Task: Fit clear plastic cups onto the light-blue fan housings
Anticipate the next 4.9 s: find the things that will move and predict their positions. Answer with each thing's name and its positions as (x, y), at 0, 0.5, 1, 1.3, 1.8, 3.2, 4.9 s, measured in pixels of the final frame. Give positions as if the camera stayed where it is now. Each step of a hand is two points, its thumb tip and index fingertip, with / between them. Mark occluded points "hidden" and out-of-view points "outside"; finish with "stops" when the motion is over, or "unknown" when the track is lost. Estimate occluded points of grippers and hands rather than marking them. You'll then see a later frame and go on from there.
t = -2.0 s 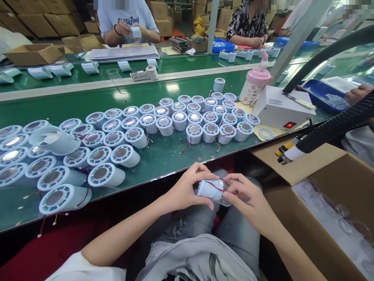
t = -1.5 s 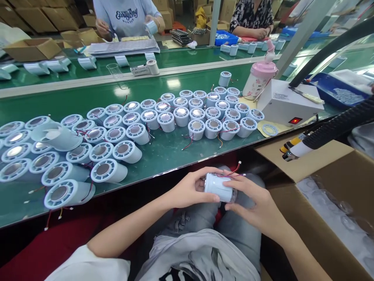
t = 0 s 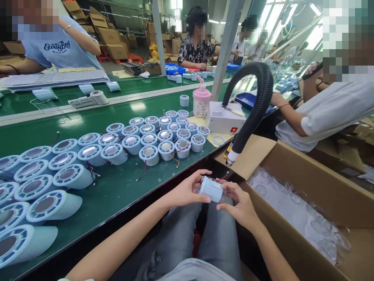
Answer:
light-blue fan housing: (211, 189) (197, 222) (193, 231) (193, 233) (210, 199) (203, 218) (78, 130)
clear plastic cup: (216, 191) (202, 223) (199, 231) (199, 234) (215, 203) (207, 219) (82, 133)
left hand: (212, 203)/(212, 175) (197, 256)/(207, 202) (194, 266)/(205, 208) (193, 269)/(204, 211) (209, 209)/(212, 179) (204, 241)/(209, 202) (117, 139)/(113, 138)
right hand: (216, 207)/(220, 189) (212, 239)/(210, 210) (214, 222)/(210, 217) (212, 210)/(209, 226) (221, 189)/(209, 200) (226, 239)/(214, 203) unknown

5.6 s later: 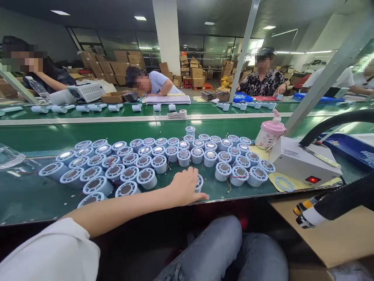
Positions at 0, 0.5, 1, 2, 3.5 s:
light-blue fan housing: (198, 183) (218, 254) (232, 245) (241, 254) (243, 260)
clear plastic cup: hidden (244, 236) (246, 256) (248, 257) (248, 263)
left hand: (206, 197)/(199, 177) (232, 233)/(230, 250) outside/(243, 238) outside/(253, 238) outside/(254, 246)

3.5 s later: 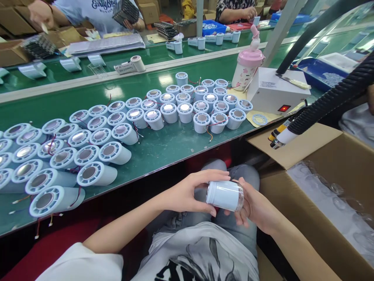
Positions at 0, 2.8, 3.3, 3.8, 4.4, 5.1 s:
light-blue fan housing: (223, 195) (182, 65) stops
light-blue fan housing: (202, 123) (191, 129) (197, 170) (205, 184) (207, 194) (216, 184)
clear plastic cup: (228, 197) (182, 67) stops
left hand: (217, 220)/(232, 180) (194, 124)/(194, 121) (202, 153)/(204, 162) (209, 161)/(213, 176) (221, 189)/(222, 192) (222, 206)/(225, 175)

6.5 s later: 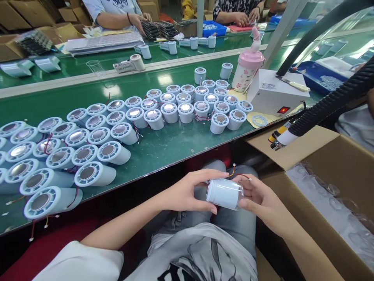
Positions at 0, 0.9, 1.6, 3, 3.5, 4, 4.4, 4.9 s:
light-blue fan housing: (223, 194) (225, 194) (223, 188) (169, 33) (186, 56) stops
light-blue fan housing: (219, 123) (219, 123) (219, 123) (219, 123) (209, 121) (208, 149) (195, 178) (199, 180)
clear plastic cup: (228, 195) (230, 196) (226, 189) (170, 37) (187, 59) stops
clear plastic cup: hidden hidden hidden hidden hidden (273, 188) (215, 160) (212, 181)
left hand: (217, 220)/(231, 176) (217, 218)/(232, 179) (222, 207)/(225, 173) (197, 51)/(192, 47) (226, 122)/(215, 119) (203, 138)/(212, 151) (199, 168)/(203, 167) (210, 199)/(209, 170)
right hand: (236, 200)/(232, 183) (234, 175)/(221, 194) (238, 195)/(235, 185) unknown

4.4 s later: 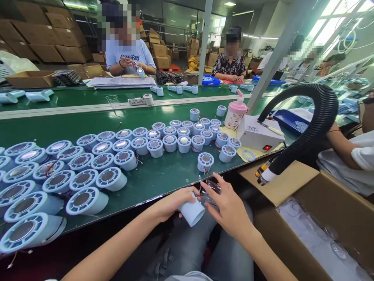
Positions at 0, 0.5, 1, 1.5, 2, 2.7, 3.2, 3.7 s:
light-blue fan housing: (192, 210) (195, 212) (207, 218) (209, 220) (209, 224) (210, 227) stops
clear plastic cup: (211, 192) (207, 215) (214, 221) (216, 224) (217, 227) (217, 230) stops
left hand: (196, 200)/(200, 199) (205, 235)/(206, 202) (209, 243)/(215, 204) (210, 242)/(215, 204) (209, 253)/(217, 207) (207, 258)/(219, 210) (205, 261)/(219, 212) (208, 257)/(219, 213)
right hand: (211, 200)/(202, 183) (212, 214)/(210, 225) (221, 220)/(221, 220) (222, 242)/(218, 218) (223, 245)/(221, 215) (226, 234)/(222, 215) (225, 214)/(218, 223) (224, 212)/(210, 240)

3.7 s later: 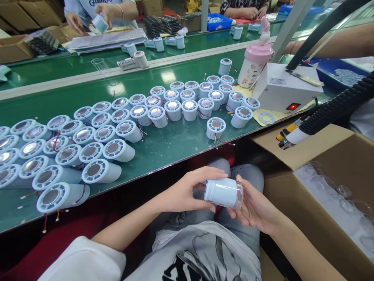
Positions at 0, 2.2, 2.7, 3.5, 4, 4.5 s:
light-blue fan housing: (222, 192) (207, 48) stops
light-blue fan housing: (216, 128) (211, 116) (212, 127) (211, 187) (211, 195) (213, 192)
clear plastic cup: (228, 194) (208, 51) stops
clear plastic cup: hidden hidden hidden (262, 201) (237, 183) (233, 185)
left hand: (218, 217)/(229, 178) (210, 124)/(229, 119) (216, 114)/(216, 124) (219, 166)/(220, 181) (220, 181)/(220, 191) (225, 186)/(226, 189)

